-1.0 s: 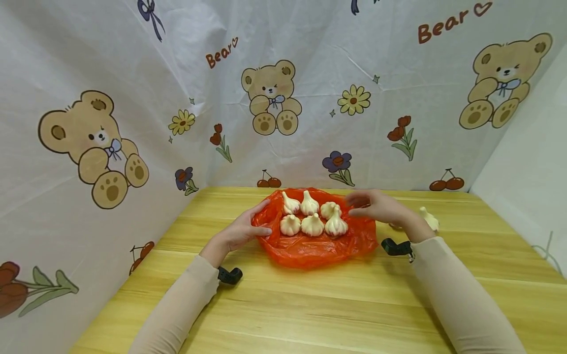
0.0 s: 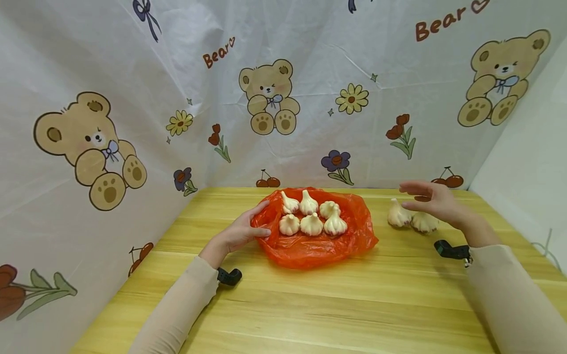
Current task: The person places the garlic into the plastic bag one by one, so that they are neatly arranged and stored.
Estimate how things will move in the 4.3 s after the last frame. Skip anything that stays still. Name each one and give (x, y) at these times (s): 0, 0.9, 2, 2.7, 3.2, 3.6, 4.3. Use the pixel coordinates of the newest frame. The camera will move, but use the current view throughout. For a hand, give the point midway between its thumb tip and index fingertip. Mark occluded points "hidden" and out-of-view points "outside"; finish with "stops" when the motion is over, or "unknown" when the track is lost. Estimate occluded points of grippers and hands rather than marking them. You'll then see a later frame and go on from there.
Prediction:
white garlic bulb: (424, 222) (424, 222) (428, 221) (431, 219) (429, 205) (419, 195) (390, 192)
right hand: (407, 196) (426, 210) (428, 220) (432, 218) (431, 204) (421, 194) (392, 191)

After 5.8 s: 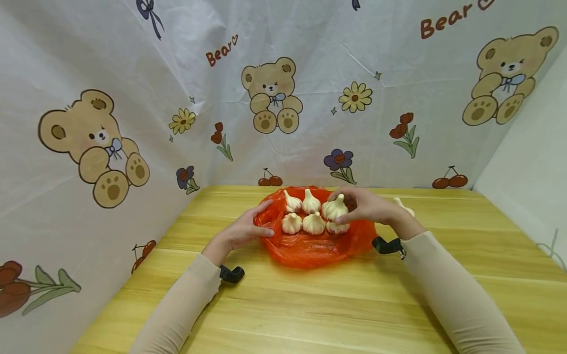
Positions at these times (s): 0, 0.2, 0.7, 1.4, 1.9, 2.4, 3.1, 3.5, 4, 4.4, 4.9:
white garlic bulb: (335, 209) (329, 214) (316, 224) (303, 236) (299, 240) (298, 243) stops
right hand: (336, 214) (330, 219) (316, 229) (303, 240) (300, 244) (299, 245) (307, 235) (327, 231) (352, 221) (376, 212) (400, 204)

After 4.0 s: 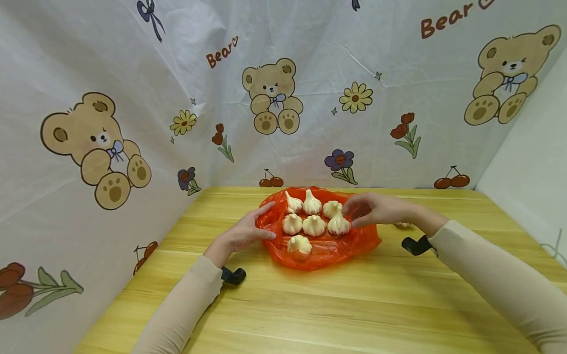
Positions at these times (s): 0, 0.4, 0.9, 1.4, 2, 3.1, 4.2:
white garlic bulb: (403, 224) (403, 224) (403, 224) (403, 224) (403, 214) (399, 200) (364, 205)
right hand: (353, 222) (378, 212) (401, 205) (408, 203) (402, 215) (399, 204) (367, 209)

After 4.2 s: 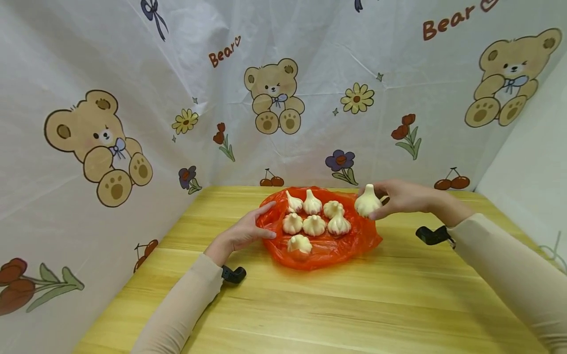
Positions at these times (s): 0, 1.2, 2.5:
white garlic bulb: (368, 204) (329, 224) (321, 240)
right hand: (368, 209) (330, 227) (332, 241)

